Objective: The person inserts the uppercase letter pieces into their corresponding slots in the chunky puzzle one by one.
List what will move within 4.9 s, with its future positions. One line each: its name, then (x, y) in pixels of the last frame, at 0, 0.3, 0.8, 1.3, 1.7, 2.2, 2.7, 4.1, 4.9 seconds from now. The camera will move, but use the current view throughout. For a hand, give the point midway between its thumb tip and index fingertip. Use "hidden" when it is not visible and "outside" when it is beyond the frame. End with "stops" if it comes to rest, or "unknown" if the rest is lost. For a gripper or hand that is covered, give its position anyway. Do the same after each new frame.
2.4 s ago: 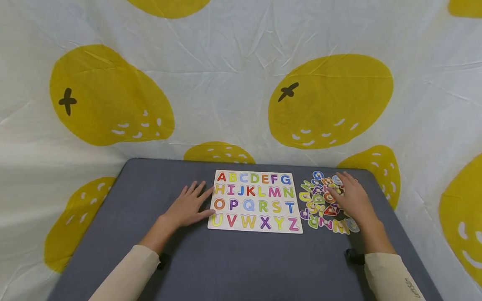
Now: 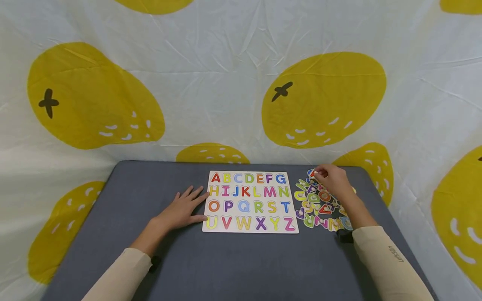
red letter A piece: (313, 175) (286, 173) (245, 174) (218, 176) stops
yellow letter B piece: (350, 191) (350, 191) (350, 191) (350, 191) (350, 191) (350, 191) (350, 191) (349, 191) (335, 182)
right hand: (320, 175) (292, 174) (250, 175) (224, 176) (219, 177) (217, 177) (231, 172) (355, 186) (342, 183)

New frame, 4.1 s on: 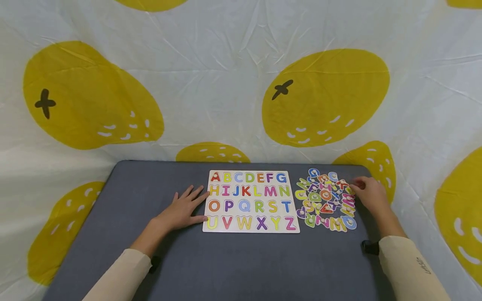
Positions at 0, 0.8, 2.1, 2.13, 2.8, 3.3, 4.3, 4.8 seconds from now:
yellow letter B piece: (350, 190) (337, 181) (228, 177) stops
right hand: (357, 185) (344, 182) (235, 177) (234, 177) (230, 176) (246, 170) (336, 172) (339, 175)

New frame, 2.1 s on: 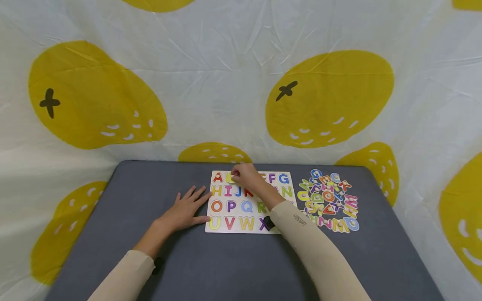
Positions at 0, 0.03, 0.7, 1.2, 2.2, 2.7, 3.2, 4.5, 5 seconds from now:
light blue letter C piece: (335, 177) (335, 177) (335, 177) (335, 177) (334, 177) (334, 177) (315, 172) (239, 177) (240, 177)
right hand: (237, 178) (236, 177) (232, 176) (249, 171) (338, 174) (341, 176) (321, 174) (243, 178) (243, 178)

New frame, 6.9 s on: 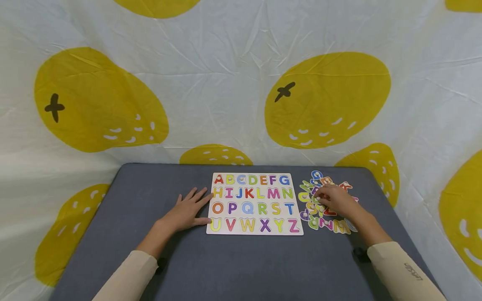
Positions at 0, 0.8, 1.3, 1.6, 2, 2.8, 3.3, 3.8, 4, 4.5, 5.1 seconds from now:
green letter D piece: (317, 200) (283, 187) (258, 181) (252, 180) stops
orange letter E piece: (326, 181) (326, 181) (326, 181) (326, 181) (326, 181) (326, 181) (326, 181) (326, 181) (326, 181) (312, 177) (276, 178)
right hand: (322, 200) (287, 188) (263, 182) (257, 181) (256, 181) (277, 173) (315, 173) (331, 181) (332, 181) (318, 179) (280, 179)

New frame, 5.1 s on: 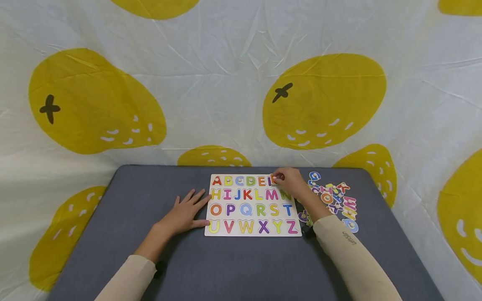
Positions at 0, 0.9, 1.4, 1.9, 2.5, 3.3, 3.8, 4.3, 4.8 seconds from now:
orange letter E piece: (274, 179) (262, 180) stops
purple letter F piece: (315, 190) (315, 190) (315, 190) (314, 190) (313, 190) (298, 183) (273, 180) stops
right hand: (278, 179) (265, 181) (273, 179) (306, 182) (319, 192) (302, 184) (278, 180) stops

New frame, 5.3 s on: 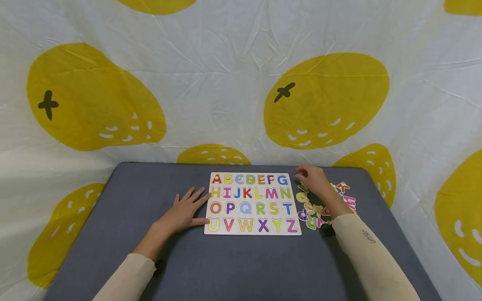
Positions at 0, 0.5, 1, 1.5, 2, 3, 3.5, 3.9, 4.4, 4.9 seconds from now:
blue letter G piece: (314, 175) (314, 175) (314, 175) (308, 174) (291, 178) (282, 180) stops
right hand: (301, 175) (321, 174) (321, 176) (315, 175) (297, 179) (286, 181) (298, 178) (321, 180) (334, 189) (349, 199)

